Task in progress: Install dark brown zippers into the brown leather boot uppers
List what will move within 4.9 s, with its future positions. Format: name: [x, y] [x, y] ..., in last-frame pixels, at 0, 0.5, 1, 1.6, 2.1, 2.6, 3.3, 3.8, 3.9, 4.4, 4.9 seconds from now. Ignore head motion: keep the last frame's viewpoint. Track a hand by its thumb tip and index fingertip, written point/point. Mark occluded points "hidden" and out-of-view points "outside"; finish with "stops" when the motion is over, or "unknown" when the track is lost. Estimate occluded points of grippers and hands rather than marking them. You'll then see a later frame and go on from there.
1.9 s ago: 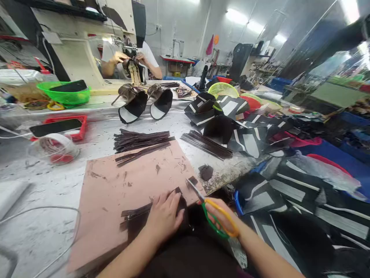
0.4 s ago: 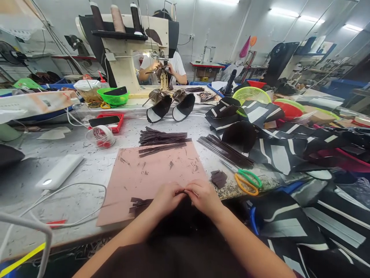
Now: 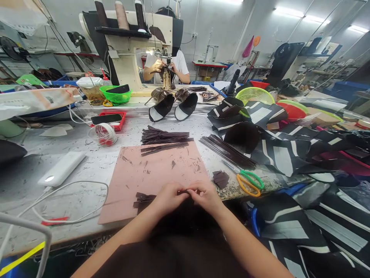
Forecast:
brown leather boot upper with zipper: [179, 212] [181, 210] [180, 220] [181, 225] [172, 153] [167, 175] [167, 174] [165, 181] [165, 182] [173, 179] [173, 180]
left hand: [187, 194]/[189, 197] [186, 197]/[187, 198] [181, 212]/[190, 194] [151, 214]/[156, 208] [120, 188]/[127, 183] [149, 200]/[152, 201] [142, 176]/[139, 172] [143, 219]/[146, 214] stops
right hand: [189, 190]/[185, 192] [208, 180]/[207, 185] [192, 233]/[184, 223] [207, 219]/[207, 227] [192, 168]/[190, 162] [185, 188]/[187, 184] [152, 200]/[154, 199] [152, 194]/[155, 192] [149, 195]/[155, 194] [149, 197]/[153, 197] [154, 194]/[156, 194]

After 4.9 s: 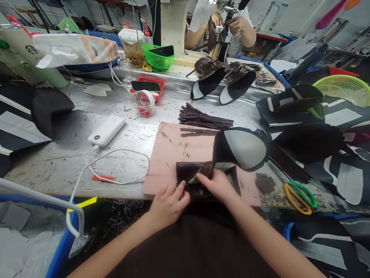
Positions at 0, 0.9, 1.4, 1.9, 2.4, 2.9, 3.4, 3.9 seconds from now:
brown leather boot upper with zipper: [219, 166] [208, 166] [210, 166] [211, 165] [214, 163] [213, 163] [212, 161] [214, 163]
left hand: [182, 198]/[185, 193] [202, 205]/[200, 187] [202, 211]/[204, 187] [211, 204]/[213, 183] [221, 206]/[221, 182] [229, 203]/[225, 179] [227, 201]/[224, 180] [219, 194]/[218, 179]
right hand: [196, 175]/[196, 175] [211, 172]/[209, 167] [215, 169]/[215, 161] [221, 171]/[221, 163] [229, 165]/[226, 161] [232, 164]/[230, 160] [232, 164]/[228, 157] [240, 163]/[245, 158]

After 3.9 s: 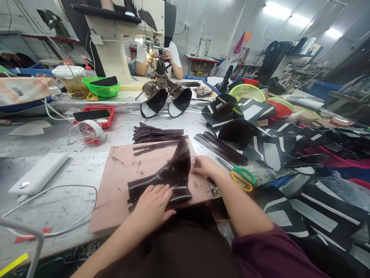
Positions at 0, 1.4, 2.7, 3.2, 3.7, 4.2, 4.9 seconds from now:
brown leather boot upper with zipper: [166, 179] [168, 179] [169, 179] [168, 179] [169, 179] [169, 179] [170, 187]
thin pale stick tool: [194, 156] [171, 186] [165, 196] [164, 197] [163, 197] [164, 197] hidden
left hand: [174, 208]/[172, 193] [155, 221]/[158, 212] [156, 220]/[159, 211] [155, 221]/[159, 211] [155, 221]/[159, 211] [156, 222]/[159, 212] [140, 191]/[131, 193]
right hand: [194, 171]/[196, 165] [161, 190]/[166, 194] [161, 195]/[167, 201] [160, 197]/[164, 202] [159, 198]/[163, 203] [159, 198]/[163, 203] [191, 167]/[191, 167]

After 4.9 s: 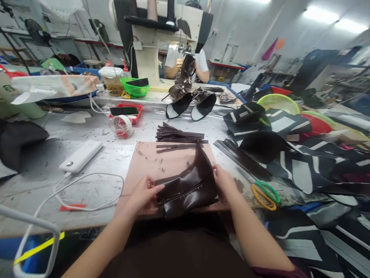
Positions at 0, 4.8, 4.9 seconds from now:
brown leather boot upper with zipper: [190, 185] [226, 84] [221, 87]
right hand: [211, 170]/[211, 170] [233, 79]/[235, 75] [220, 92]/[220, 87]

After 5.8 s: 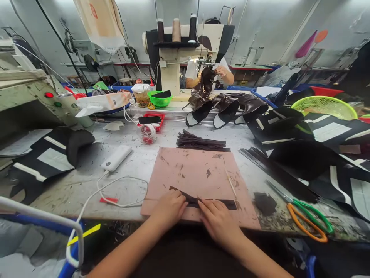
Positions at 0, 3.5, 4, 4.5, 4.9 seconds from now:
dark brown zipper: [199, 202] [191, 205] stops
brown leather boot upper: [52, 157] hidden [59, 158] outside outside

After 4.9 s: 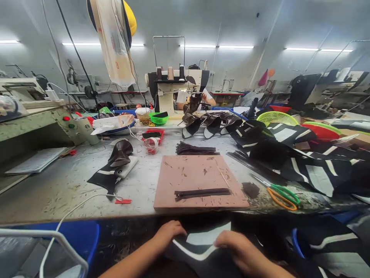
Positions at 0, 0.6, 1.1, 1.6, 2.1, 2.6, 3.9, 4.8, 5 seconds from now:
brown leather boot upper: [205, 241] [206, 224] [193, 220] [201, 211] [198, 206] [199, 207] [211, 204] [216, 206] [218, 207]
left hand: [188, 239]/[192, 239] [187, 227]/[190, 224] [183, 209]/[189, 208] [182, 205]/[187, 206] [181, 199]/[185, 200] [183, 204]/[185, 199] [205, 210]/[205, 198] [213, 219]/[214, 199] [215, 219]/[213, 201]
right hand: [226, 243]/[219, 244] [237, 217]/[234, 218] [196, 210]/[201, 219] [195, 196]/[199, 200] [194, 196]/[198, 201] [194, 195]/[199, 200] [211, 189]/[218, 190] [221, 191]/[225, 195] [220, 191]/[225, 194]

